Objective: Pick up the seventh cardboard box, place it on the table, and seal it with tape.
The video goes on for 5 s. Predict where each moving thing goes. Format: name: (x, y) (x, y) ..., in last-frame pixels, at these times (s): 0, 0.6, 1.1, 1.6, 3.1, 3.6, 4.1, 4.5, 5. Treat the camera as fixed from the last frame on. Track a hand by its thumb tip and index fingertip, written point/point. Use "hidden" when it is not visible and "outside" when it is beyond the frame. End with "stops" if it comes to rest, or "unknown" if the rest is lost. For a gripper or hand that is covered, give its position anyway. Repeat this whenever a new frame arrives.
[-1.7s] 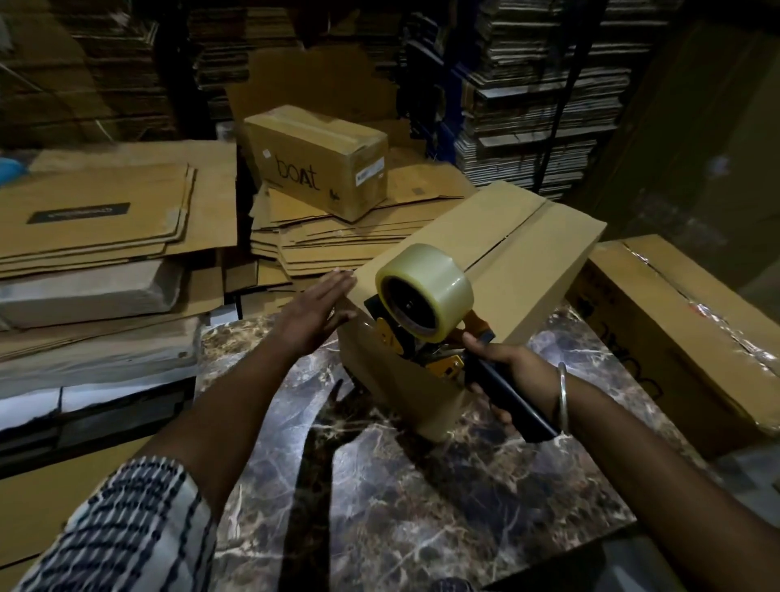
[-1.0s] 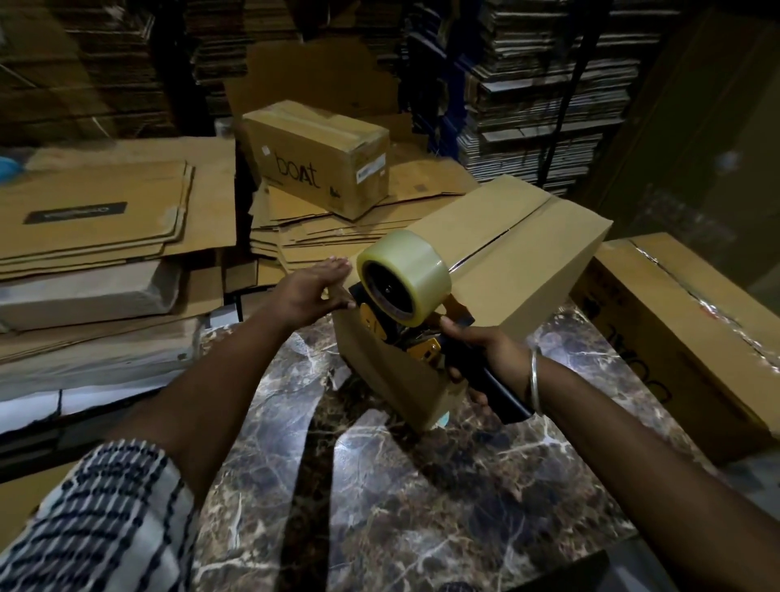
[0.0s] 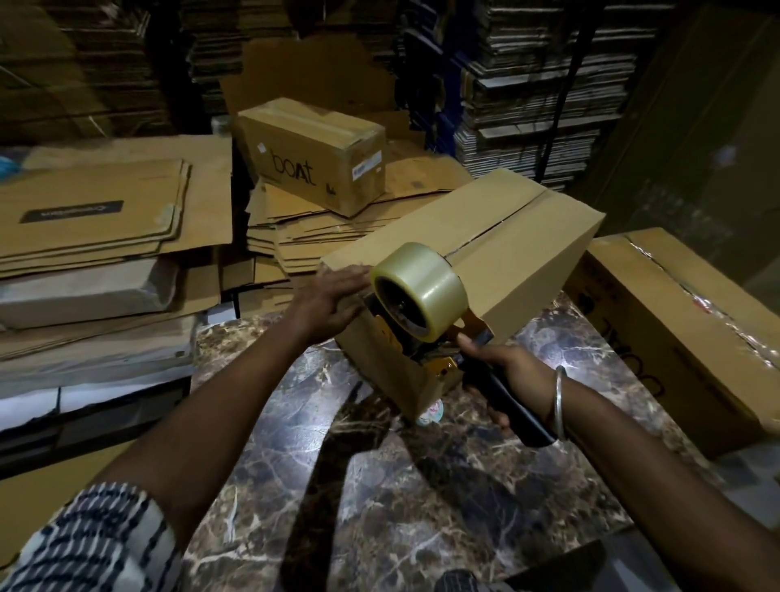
plain brown cardboard box: (466, 271) (464, 268) (459, 258) (455, 255) (475, 268) (476, 266) (484, 265) (485, 262) (471, 266)
yellow and black tape dispenser with clear tape roll: (435, 336) (428, 322) (469, 354) (464, 352) (522, 431) (509, 420) (528, 414) (566, 392) (594, 367)
left hand: (361, 303)/(376, 275) (364, 314)/(381, 294) (379, 305)/(389, 279) (385, 325)/(400, 300) (459, 345)/(454, 341) (437, 345)/(459, 341) (450, 353)/(458, 355) (453, 351)/(453, 344) (449, 336)/(478, 286)
right hand: (457, 339)/(452, 374) (448, 323)/(439, 363) (488, 366)/(494, 410) (480, 363)/(490, 409) (555, 474)/(521, 452) (552, 471)/(504, 435) (541, 437)/(530, 434) (588, 419)/(563, 433) (612, 402)/(572, 410)

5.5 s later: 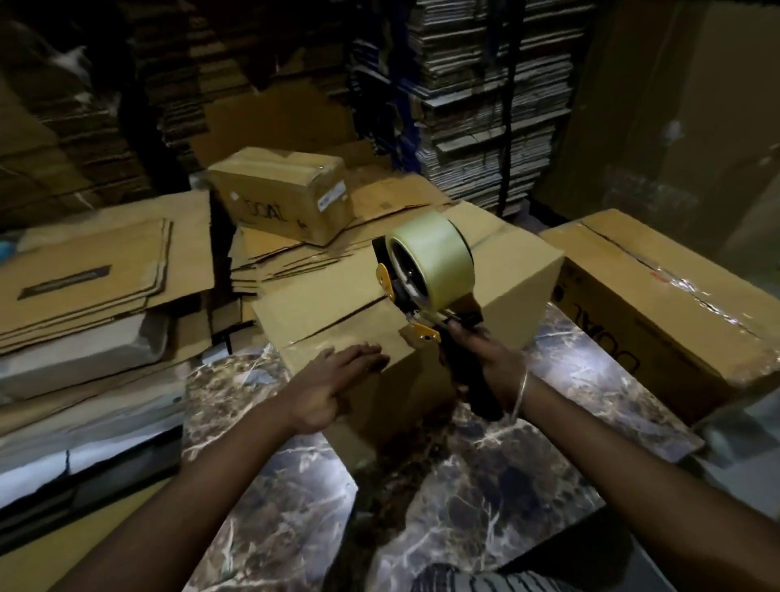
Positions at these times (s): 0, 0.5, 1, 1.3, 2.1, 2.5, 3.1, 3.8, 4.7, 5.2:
plain brown cardboard box: (396, 330) (387, 353) (379, 346) (382, 341) (391, 340) (390, 337) (388, 337) (366, 339) (386, 337) (375, 351)
yellow and black tape dispenser with clear tape roll: (436, 305) (328, 316) (331, 317) (329, 317) (331, 316) (330, 317) (331, 314) (330, 316) (327, 320) (325, 322)
left hand: (359, 399)/(385, 353) (265, 423)/(282, 387) (202, 446)/(228, 424) (185, 409)/(198, 396) (204, 332)/(207, 350) (214, 322)/(223, 327) (212, 330)/(239, 326) (193, 374)/(202, 367) (237, 384)/(237, 370) (206, 416)/(220, 399)
right hand: (443, 324)/(439, 342) (337, 323)/(334, 375) (345, 323)/(341, 374) (342, 326)/(339, 375) (339, 325)/(337, 369) (339, 325)/(336, 371) (340, 320)/(331, 368) (339, 321)/(333, 371) (337, 322)/(329, 372) (338, 325)/(322, 369)

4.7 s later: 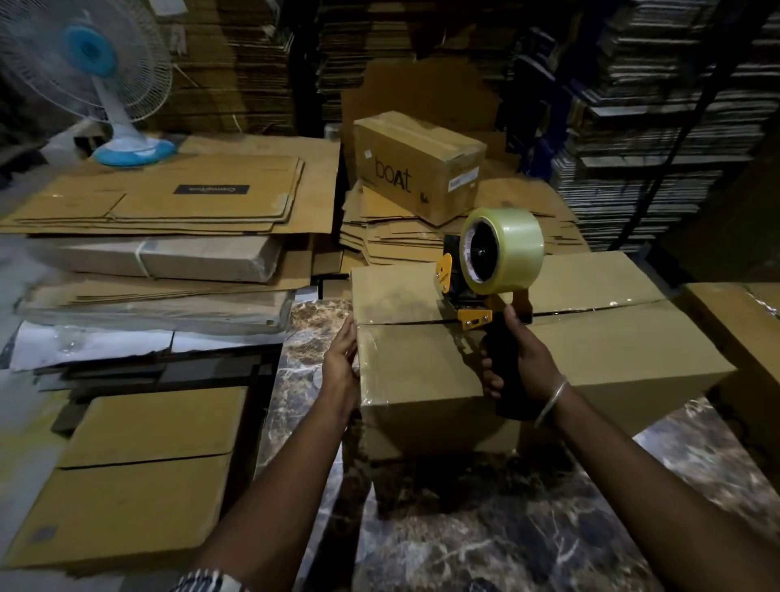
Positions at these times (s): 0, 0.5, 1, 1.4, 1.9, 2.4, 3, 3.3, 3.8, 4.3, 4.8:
plain brown cardboard box: (536, 336) (539, 347) (539, 347) (541, 345) (560, 337) (553, 339) (560, 326) (586, 320) (598, 324) (603, 328) (563, 336)
yellow and black tape dispenser with clear tape roll: (497, 299) (495, 301) (495, 300) (496, 300) (517, 288) (625, 265) (723, 260) (757, 259) outside (777, 260) (737, 266)
left hand: (362, 329)/(361, 315) (345, 348)/(350, 336) (339, 355)/(339, 334) (338, 371)/(345, 348) (387, 322)/(389, 319) (439, 316)/(439, 314) (540, 315)/(546, 309) (595, 313)/(596, 306) (661, 298)/(651, 292) (649, 324)/(610, 290) (617, 330)/(542, 308)
right hand: (507, 305)/(482, 351) (507, 308)/(475, 345) (505, 308)/(485, 354) (507, 308)/(478, 349) (527, 295)/(498, 347) (636, 272)/(609, 318) (734, 266)/(706, 311) (769, 266)/(739, 310) outside/(768, 307) outside/(759, 309) (746, 273)/(723, 319)

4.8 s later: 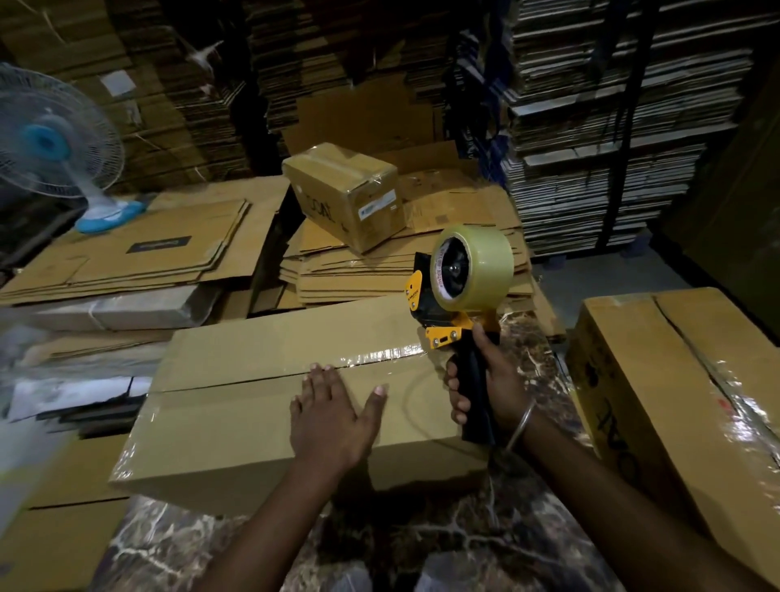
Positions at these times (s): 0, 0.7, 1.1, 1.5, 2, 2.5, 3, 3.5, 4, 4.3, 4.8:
plain brown cardboard box: (305, 400) (308, 406) (289, 406) stops
yellow and black tape dispenser with clear tape roll: (464, 317) (484, 318) (480, 319) (462, 322) (460, 325) (466, 324) (468, 328) (502, 341) (492, 343) (488, 342) (479, 333)
left hand: (377, 387)/(326, 363) (455, 400)/(437, 350) (451, 389)/(460, 360) (396, 308)/(425, 347) (421, 307)/(437, 328) (424, 314)/(444, 330) (410, 322)/(416, 326) (447, 286)/(444, 292) (453, 274)/(445, 286) (456, 279)/(441, 282) (438, 281)/(431, 282)
right hand: (475, 324)/(449, 377) (492, 324)/(460, 373) (491, 326)/(459, 372) (475, 330)/(454, 386) (471, 341)/(450, 391) (473, 342)/(448, 390) (475, 339)/(455, 395) (515, 352)/(486, 403) (503, 351)/(474, 403) (501, 349)/(470, 401) (490, 339)/(463, 391)

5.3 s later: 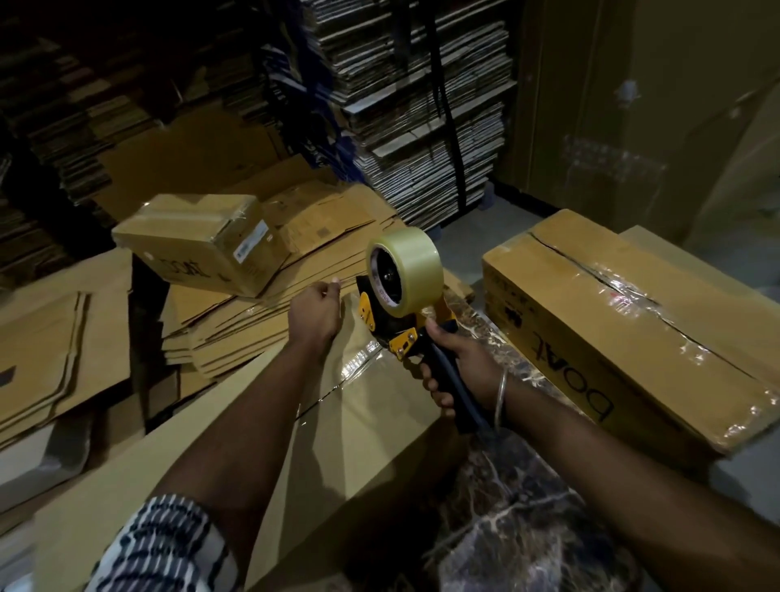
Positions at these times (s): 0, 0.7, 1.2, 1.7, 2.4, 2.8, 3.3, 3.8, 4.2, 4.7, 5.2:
plain brown cardboard box: (286, 454) (276, 463) (274, 463) (274, 468) (271, 481) (257, 485) (257, 517) (244, 529) (237, 552) (240, 542) (229, 561)
yellow and black tape dispenser with clear tape roll: (412, 320) (429, 337) (455, 352) (436, 339) (464, 359) (427, 341) (473, 373) (470, 376) (486, 403) (516, 457) (487, 426)
left hand: (334, 279)/(335, 294) (338, 289)/(334, 307) (362, 313)/(365, 306) (357, 315)/(351, 301) (387, 341)/(394, 340) (375, 339)/(362, 347) (379, 340)/(380, 333) (394, 358)/(393, 359) (397, 354)/(397, 350) (356, 351)/(362, 352) (383, 411)/(379, 387)
right hand: (423, 319)/(426, 377) (449, 339)/(460, 397) (474, 357)/(487, 422) (457, 339)/(473, 399) (495, 370)/(509, 431) (453, 344)/(471, 404) (502, 391)/(511, 447) (500, 399)/(505, 452) (520, 438)/(520, 487) (548, 515)/(525, 509) (512, 469)/(520, 456)

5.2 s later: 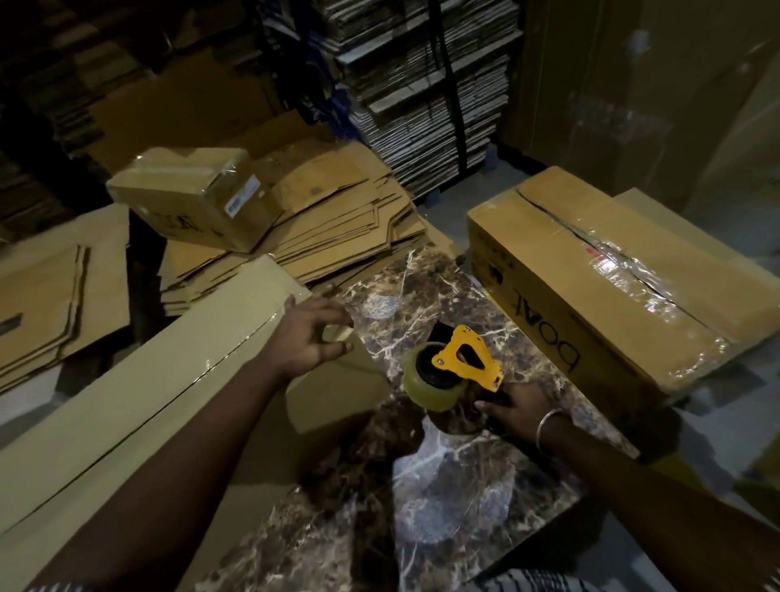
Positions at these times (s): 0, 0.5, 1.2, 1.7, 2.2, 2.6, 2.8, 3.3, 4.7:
plain brown cardboard box: (183, 427) (187, 447) (200, 443) (192, 438) (193, 433) (196, 427) (202, 417) (207, 418) (197, 441)
yellow and black tape dispenser with clear tape roll: (458, 371) (455, 390) (456, 367) stops
left hand: (351, 345)/(351, 326) (363, 347)/(366, 329) (360, 342)/(307, 294) (332, 322)/(306, 293) (282, 315)/(298, 297) (284, 265)/(275, 261) (279, 254)/(283, 271) (291, 263)/(283, 261) (300, 299)/(289, 282)
right hand: (473, 404)/(484, 395) (470, 418)/(479, 406) (397, 352)/(400, 324) (340, 337)/(330, 328) (311, 326)/(304, 288) (301, 340)/(311, 291) (301, 344)/(312, 294) (307, 343)/(314, 298) (303, 337)/(308, 296)

